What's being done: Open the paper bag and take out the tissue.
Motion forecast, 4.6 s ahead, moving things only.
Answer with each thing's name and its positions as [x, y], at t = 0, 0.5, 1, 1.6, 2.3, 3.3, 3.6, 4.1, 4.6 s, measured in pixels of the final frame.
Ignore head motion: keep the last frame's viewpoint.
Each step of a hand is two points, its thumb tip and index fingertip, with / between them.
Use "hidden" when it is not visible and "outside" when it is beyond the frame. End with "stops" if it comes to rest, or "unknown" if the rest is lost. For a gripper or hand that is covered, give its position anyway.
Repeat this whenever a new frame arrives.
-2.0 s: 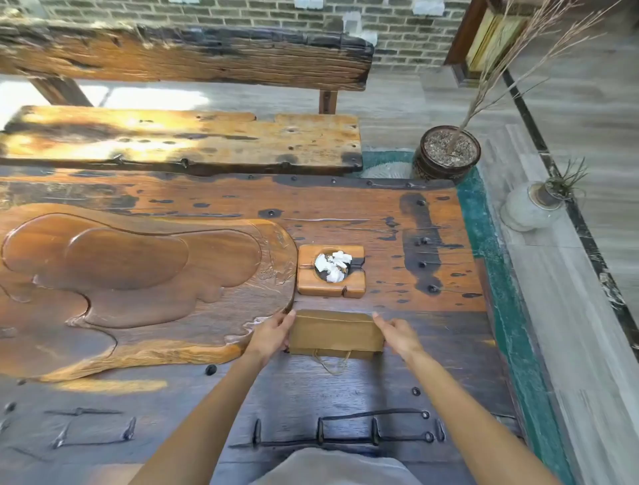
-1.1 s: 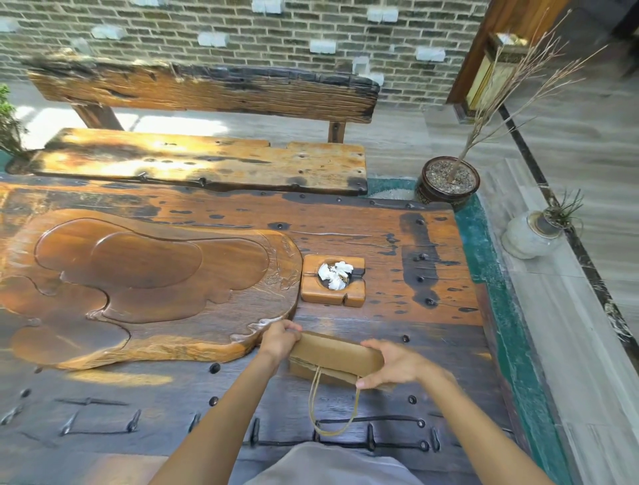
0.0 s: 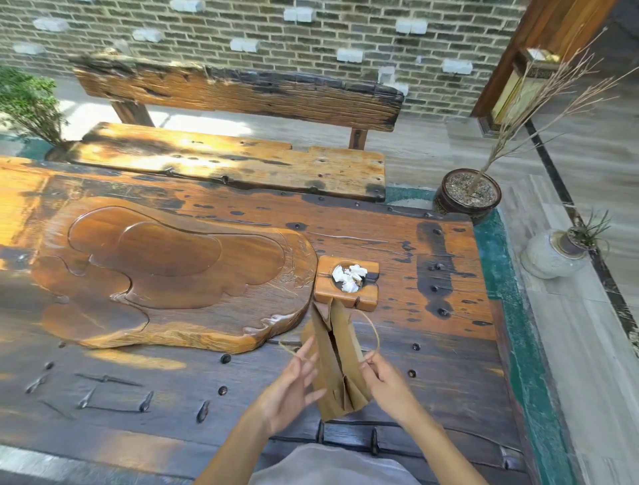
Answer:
brown paper bag: [336, 360] [327, 361] [337, 358] [343, 366] [355, 359] [363, 356] [365, 357] [365, 356] [367, 367]
white tissue: hidden hidden hidden hidden [343, 367] [347, 365] [347, 362] [343, 351] [368, 358]
left hand: [309, 356]/[319, 338] [334, 384]/[329, 366] [337, 393]/[330, 370] [343, 386]/[333, 363] [317, 378]/[317, 356] [310, 371]/[309, 343] [310, 374]/[310, 345] [316, 365]/[314, 341] [327, 366]/[327, 346]
right hand: [362, 363]/[362, 376] [345, 378]/[349, 389] [333, 393]/[326, 405] [360, 369]/[360, 349] [370, 360]/[369, 355] [357, 403]/[347, 359] [364, 388]/[345, 357] [352, 362]/[351, 359] [359, 341]/[374, 342]

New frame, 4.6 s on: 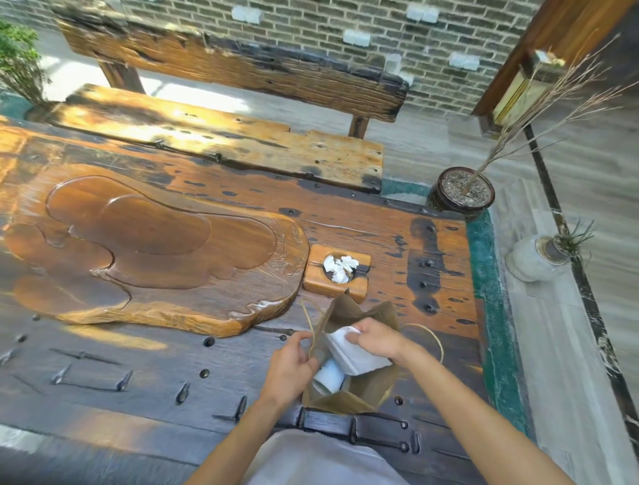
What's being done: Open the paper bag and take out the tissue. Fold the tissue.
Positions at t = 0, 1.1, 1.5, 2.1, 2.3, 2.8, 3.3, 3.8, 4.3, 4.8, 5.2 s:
brown paper bag: [354, 360] [349, 344] stops
white tissue: [355, 351] [387, 301] [415, 253] [454, 217] [451, 213] [441, 202] [442, 209] [445, 211] [448, 201] [453, 209] [423, 266]
left hand: [314, 356]/[315, 336] [373, 270]/[380, 255] [388, 210]/[392, 213] [415, 190]/[422, 192] [414, 182]/[420, 178] [378, 173]/[406, 160] [363, 159]/[393, 176] [367, 137]/[397, 113] [412, 126]/[414, 179] [417, 131]/[417, 163] [471, 190]/[456, 210]
right hand: [348, 333]/[363, 335] [386, 249]/[368, 266] [483, 169]/[419, 177] [441, 209]/[440, 186] [449, 200]/[445, 177] [490, 188]/[475, 171] [513, 165]/[503, 136] [487, 162]/[473, 168] [480, 133]/[462, 184] [533, 139]/[478, 215] [407, 238]/[382, 247]

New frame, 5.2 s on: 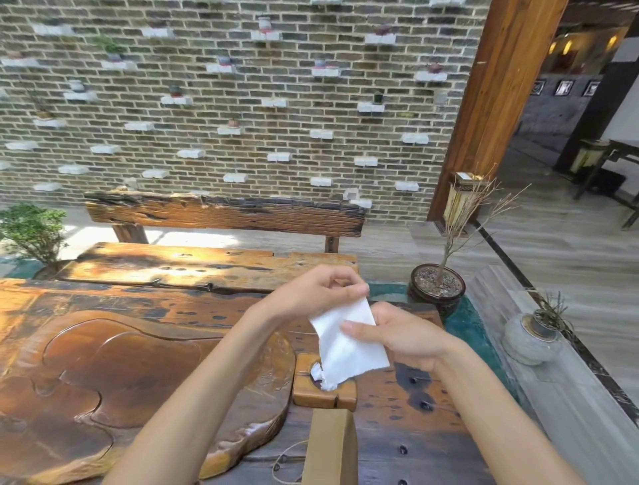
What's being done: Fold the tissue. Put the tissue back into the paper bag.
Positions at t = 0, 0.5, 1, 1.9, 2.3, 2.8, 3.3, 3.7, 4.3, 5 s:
brown paper bag: [330, 450] [330, 450] [330, 450] [330, 450] [330, 450] [313, 439] [315, 443] [317, 422] [329, 431] [342, 430]
white tissue: [349, 341] [350, 332] [349, 345] [338, 420] [338, 432] [339, 435] [341, 433] [329, 432] [345, 428] [347, 438]
left hand: [369, 285]/[365, 299] [347, 338]/[346, 338] [345, 359]/[346, 352] outside outside [315, 483]/[307, 484] outside/[321, 481] [320, 476]/[324, 471] [338, 452]/[336, 463] [321, 476]/[324, 450]
right hand: [343, 324]/[330, 335] [351, 320]/[336, 327] [352, 332]/[331, 331] [346, 423]/[332, 425] [345, 435]/[333, 437] [346, 436]/[333, 436] [346, 433]/[334, 435] [335, 454]/[315, 457] [351, 426]/[351, 430] [346, 436]/[348, 437]

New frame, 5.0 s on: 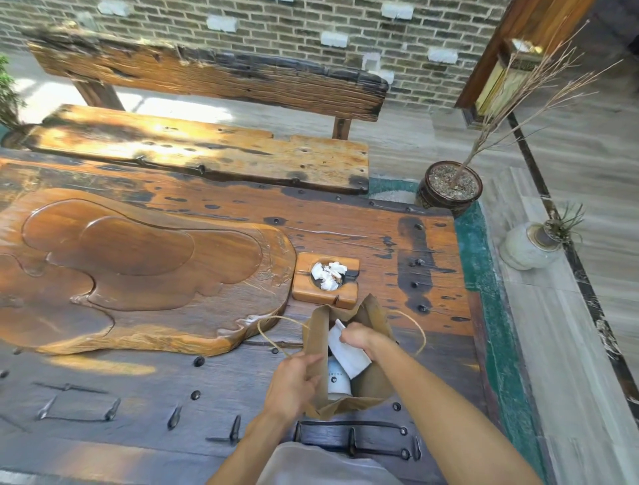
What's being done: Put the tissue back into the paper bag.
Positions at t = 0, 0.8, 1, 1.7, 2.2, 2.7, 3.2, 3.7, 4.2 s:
brown paper bag: [349, 358] [343, 353] [340, 350] [322, 346] [323, 348] [325, 350] [322, 350] stops
white tissue: [348, 349] [342, 337] [338, 346] [310, 343] [304, 341] [306, 337] stops
blue and white paper cup: [338, 378] [338, 378] [338, 378] [338, 378] [338, 378] [338, 378] [338, 378] [308, 386] [298, 378]
left hand: [319, 377]/[324, 353] [285, 378]/[297, 349] [285, 372]/[297, 345] [282, 365]/[290, 343] [281, 367]/[287, 346] [284, 367]/[289, 344] [278, 364]/[280, 340] [270, 361]/[273, 336] [268, 362]/[272, 338]
right hand: [346, 338]/[346, 337] [341, 331]/[340, 330] [335, 341]/[336, 342] [313, 340]/[312, 335] [307, 338]/[311, 344] [317, 347]/[309, 333] [322, 381]/[300, 357] [327, 386]/[299, 389] [314, 393]/[293, 372]

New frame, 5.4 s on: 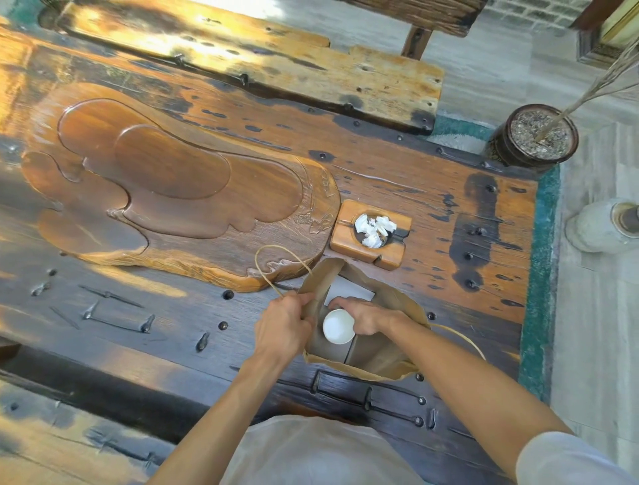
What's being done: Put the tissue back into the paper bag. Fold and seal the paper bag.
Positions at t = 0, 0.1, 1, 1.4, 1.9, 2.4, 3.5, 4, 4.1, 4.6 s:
brown paper bag: [363, 322] [366, 322] [371, 326] [360, 322] [364, 320] [363, 319] [372, 328] [377, 331] [373, 331] [368, 335]
white tissue: [348, 293] [348, 293] [348, 293] [348, 293] [347, 298] [342, 295] [353, 313] [353, 313] [353, 313] hidden
blue and white paper cup: [339, 326] [342, 325] [348, 333] [348, 333] [355, 330] [358, 325] [377, 321] [377, 321] [377, 321] hidden
left hand: [307, 313]/[312, 289] [309, 316]/[314, 290] [321, 320]/[328, 304] [324, 325]/[322, 310] [338, 343]/[337, 318] [310, 370]/[333, 373] [354, 304]/[350, 274] [322, 309]/[350, 286] [307, 305]/[339, 289] [330, 312]/[333, 303]
right hand: [362, 328]/[333, 305] [365, 327]/[338, 302] [389, 273]/[381, 292] [406, 326]/[404, 334] [429, 349]/[411, 344] [446, 332]/[433, 331] [416, 329]/[440, 309] [426, 347]/[420, 309] [431, 361]/[417, 306] [427, 330]/[424, 322]

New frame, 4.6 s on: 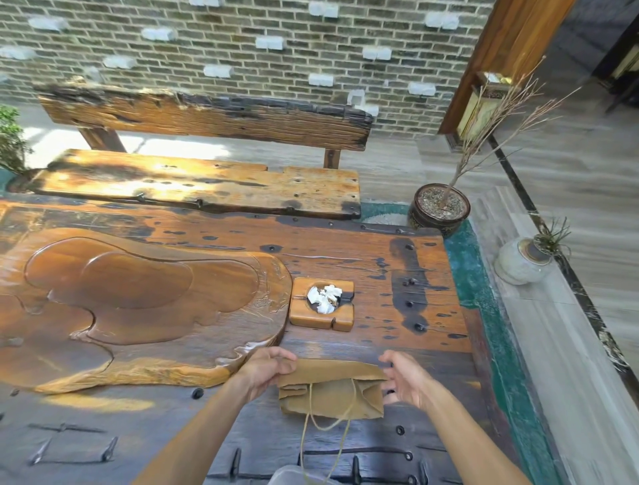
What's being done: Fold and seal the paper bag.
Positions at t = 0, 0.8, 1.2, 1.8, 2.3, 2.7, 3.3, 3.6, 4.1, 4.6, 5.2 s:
brown paper bag: [332, 387] [329, 383] [330, 381] [327, 381] [327, 382] [331, 381] [337, 373] [342, 336] [351, 226] [357, 6] [68, 4]
left hand: [293, 373]/[295, 365] [297, 392]/[290, 363] [302, 396]/[295, 361] [307, 380]/[313, 364] [316, 371]/[311, 376] [299, 375]/[294, 384] [299, 356]/[297, 367] [299, 318]/[294, 331] [288, 183]/[279, 172] outside outside
right hand: [380, 368]/[378, 364] [362, 389]/[366, 369] [360, 395]/[363, 367] [355, 380]/[346, 362] [337, 372]/[339, 376] [357, 377]/[358, 379] [381, 360]/[390, 366] [393, 320]/[399, 331] [428, 196]/[434, 213] outside outside

